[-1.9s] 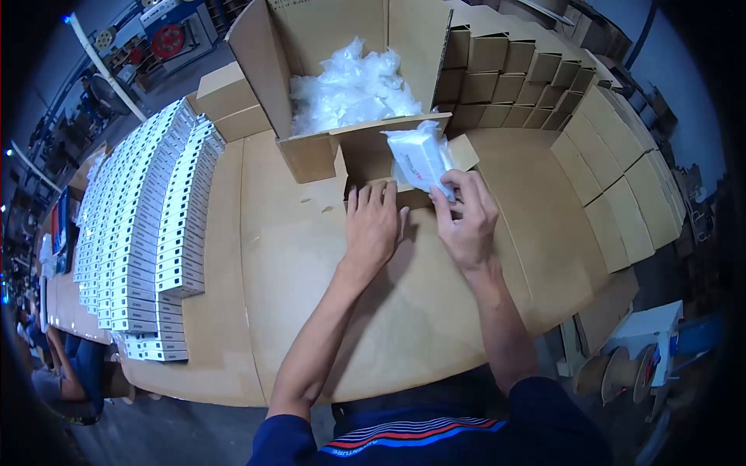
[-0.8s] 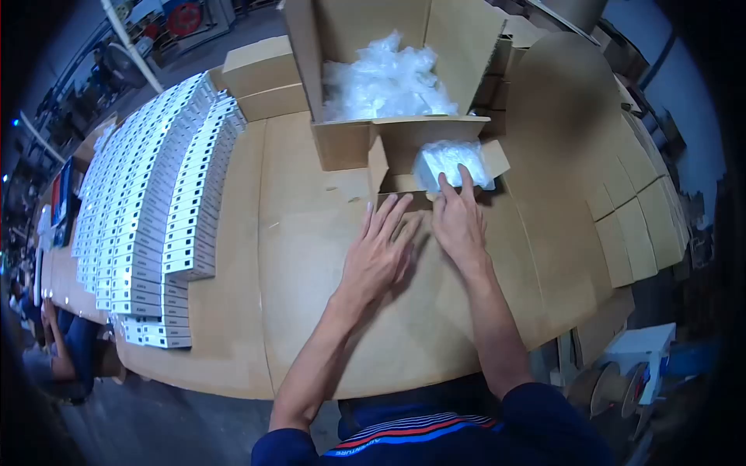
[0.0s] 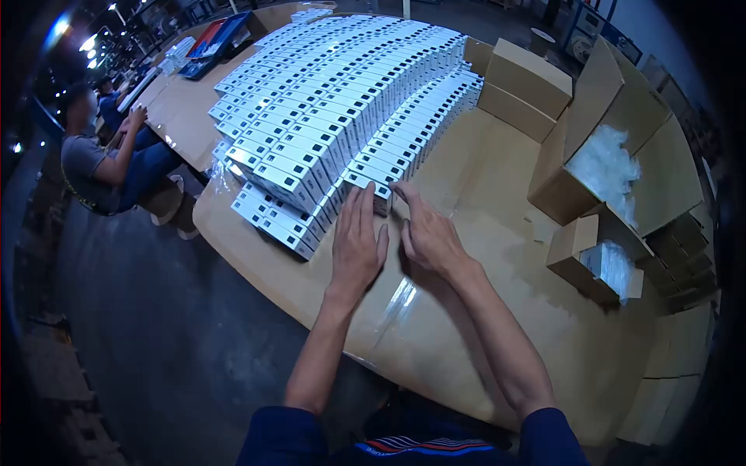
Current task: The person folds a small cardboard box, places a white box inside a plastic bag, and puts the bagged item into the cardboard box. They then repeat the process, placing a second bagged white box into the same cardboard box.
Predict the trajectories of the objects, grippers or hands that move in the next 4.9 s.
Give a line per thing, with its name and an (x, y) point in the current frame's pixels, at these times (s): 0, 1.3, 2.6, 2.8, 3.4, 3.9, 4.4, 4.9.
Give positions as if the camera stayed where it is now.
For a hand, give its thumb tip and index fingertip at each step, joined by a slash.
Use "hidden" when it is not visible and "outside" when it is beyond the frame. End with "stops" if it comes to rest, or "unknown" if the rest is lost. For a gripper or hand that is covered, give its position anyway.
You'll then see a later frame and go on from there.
white square box with logo: (368, 192) (639, 201) (660, 177) (662, 183) (681, 193) (636, 303) (600, 346) (580, 369)
clear plastic bag: hidden hidden (637, 161) (636, 154) (656, 184) (609, 297) (562, 343) (551, 353)
left hand: (382, 227)/(371, 187) (610, 210)/(613, 190) (636, 150)/(624, 151) (628, 120)/(620, 122) (658, 161)/(644, 151) (607, 290)/(602, 286) (548, 329)/(534, 347) (539, 330)/(533, 339)
right hand: (411, 223)/(399, 184) (611, 213)/(609, 205) (644, 180)/(644, 181) (645, 181)/(644, 183) (666, 200)/(662, 199) (608, 305)/(609, 298) (582, 347)/(565, 349) (557, 371)/(552, 367)

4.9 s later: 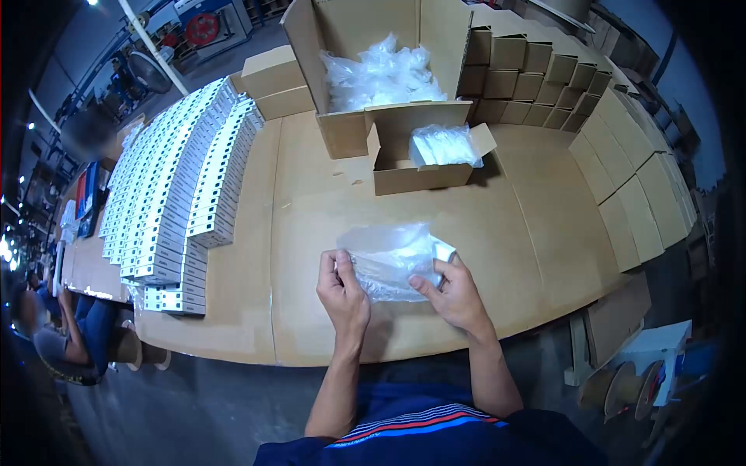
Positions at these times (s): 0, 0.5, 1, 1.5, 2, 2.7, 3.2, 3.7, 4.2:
white square box with logo: (427, 256) (429, 242) (433, 243) (431, 244) (431, 243) (433, 253) (433, 250) (438, 197) (402, 232)
clear plastic bag: (387, 262) (400, 274) (408, 277) (411, 275) (405, 271) (403, 270) (387, 264) (395, 277) (390, 276)
left hand: (341, 253)/(353, 263) (394, 269)/(391, 252) (405, 268)/(398, 247) (401, 260)/(400, 251) (408, 267)/(403, 249) (386, 251)/(380, 256) (410, 290)/(389, 255) (406, 294)/(387, 269) (398, 290)/(383, 267)
right hand: (413, 274)/(415, 273) (413, 268)/(419, 268) (419, 271)/(426, 265) (417, 270)/(425, 266) (417, 271)/(426, 266) (421, 276)/(427, 275) (418, 277)/(423, 270) (448, 223)/(481, 183) (415, 232)/(429, 211)

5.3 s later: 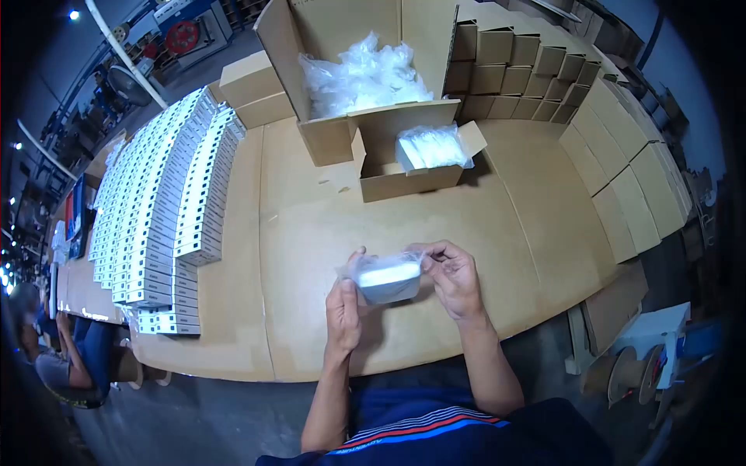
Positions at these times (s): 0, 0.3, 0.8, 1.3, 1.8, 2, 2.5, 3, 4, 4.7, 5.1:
white square box with logo: (388, 282) (389, 282) (388, 280) (386, 289) (394, 286) (389, 283) (397, 179) (399, 145) (398, 152) stops
clear plastic bag: (385, 278) (383, 281) (382, 278) (380, 285) (390, 287) (386, 284) (392, 176) (395, 140) (397, 150) stops
left hand: (345, 278)/(360, 253) (343, 279)/(360, 255) (358, 274)/(374, 273) (347, 274)/(367, 269) (385, 297)/(385, 280) (383, 292)/(384, 278) (376, 236)/(354, 190) (380, 220)/(367, 175) (227, 277)/(201, 258) (197, 274)/(189, 257) (208, 285)/(199, 271)
right hand: (420, 261)/(418, 254) (400, 286)/(402, 259) (415, 272)/(412, 264) (399, 298)/(392, 276) (406, 296)/(399, 272) (417, 290)/(411, 274) (428, 201)/(430, 184) (408, 161)/(409, 148) (280, 221)/(264, 204) (210, 248)/(192, 235) (219, 256)/(212, 235)

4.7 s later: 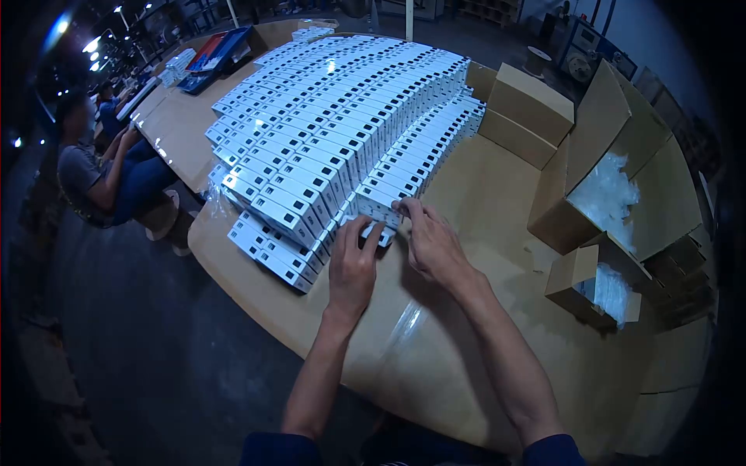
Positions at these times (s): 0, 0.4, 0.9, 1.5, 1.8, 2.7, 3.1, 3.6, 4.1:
white square box with logo: (374, 232) (395, 246) (596, 265) (661, 203) (648, 259) (595, 365) (580, 372) (578, 373) (566, 373)
clear plastic bag: hidden hidden hidden (629, 167) (648, 227) (579, 359) (569, 392) (553, 401) (553, 383)
left hand: (372, 247)/(379, 224) (393, 278)/(404, 262) (585, 270)/(594, 257) (625, 155)/(621, 150) (641, 233)/(639, 222) (579, 376)/(587, 359) (580, 380)/(568, 382) (574, 403)/(595, 387) (580, 369)/(581, 362)
right hand: (412, 234)/(402, 205) (438, 266)/(439, 232) (606, 280)/(600, 273) (659, 209)/(661, 199) (648, 247)/(652, 237) (592, 384)/(583, 378) (583, 396)/(572, 393) (581, 400)/(573, 391) (576, 382)/(567, 379)

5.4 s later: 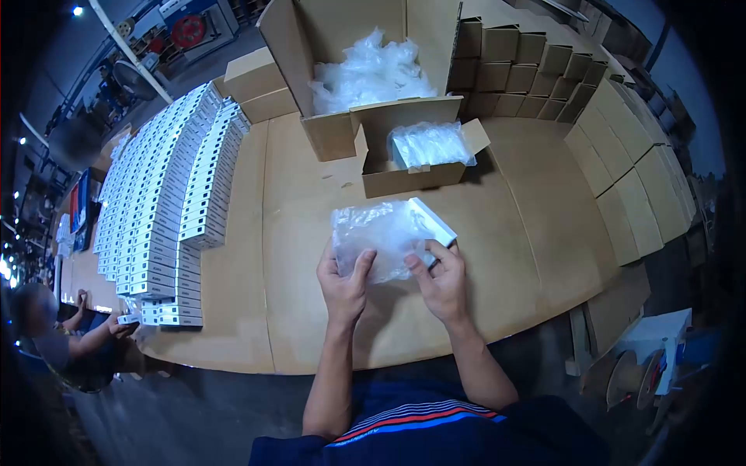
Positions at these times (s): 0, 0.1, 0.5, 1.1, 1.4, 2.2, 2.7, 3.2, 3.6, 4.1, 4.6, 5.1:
white square box with logo: (425, 231) (421, 233) (422, 229) (441, 219) (457, 220) (403, 230) (385, 238) (387, 254) (373, 253) (382, 261) (386, 274) (391, 278)
clear plastic bag: (375, 240) (388, 246) (388, 263) (388, 266) (383, 268) (391, 277) (389, 271) (389, 270) (374, 265) (380, 256) (383, 271) (387, 276)
left hand: (371, 247)/(362, 238) (376, 250)/(368, 246) (352, 242)/(361, 242) (391, 283)/(373, 259) (386, 283)/(365, 258) (395, 301)/(378, 266) (396, 300)/(375, 261) (370, 275)/(371, 255) (340, 264)/(357, 249) (344, 267)/(346, 240) (363, 264)/(372, 250) (359, 261)/(376, 265)
right hand: (407, 254)/(408, 249) (402, 255)/(402, 251) (411, 254)/(411, 255) (431, 248)/(430, 235) (427, 266)/(446, 245) (413, 247)/(401, 233) (407, 227)/(417, 211) (402, 231)/(409, 223) (403, 260)/(412, 244) (410, 258)/(414, 253) (407, 265)/(411, 261) (411, 281)/(420, 271)

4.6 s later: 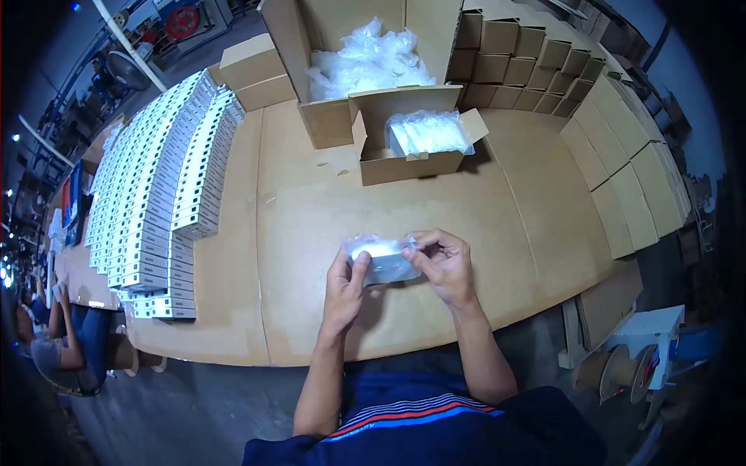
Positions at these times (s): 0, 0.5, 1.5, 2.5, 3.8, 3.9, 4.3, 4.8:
white square box with logo: (385, 261) (390, 265) (390, 259) (404, 186) (394, 136) stops
clear plastic bag: (381, 259) (385, 263) (385, 259) (397, 182) (392, 133) stops
left hand: (361, 251)/(370, 237) (358, 248)/(374, 252) (348, 247)/(353, 237) (363, 196)/(350, 161) (262, 239)/(236, 207) (229, 251)/(203, 227) (200, 244)/(178, 225) (196, 252)/(189, 239)
right hand: (406, 252)/(410, 248) (411, 268)/(420, 258) (405, 264)/(401, 246) (416, 188)/(413, 168) (377, 157)/(377, 127) (328, 167)/(321, 136) (214, 216)/(191, 206) (205, 221)/(181, 205)

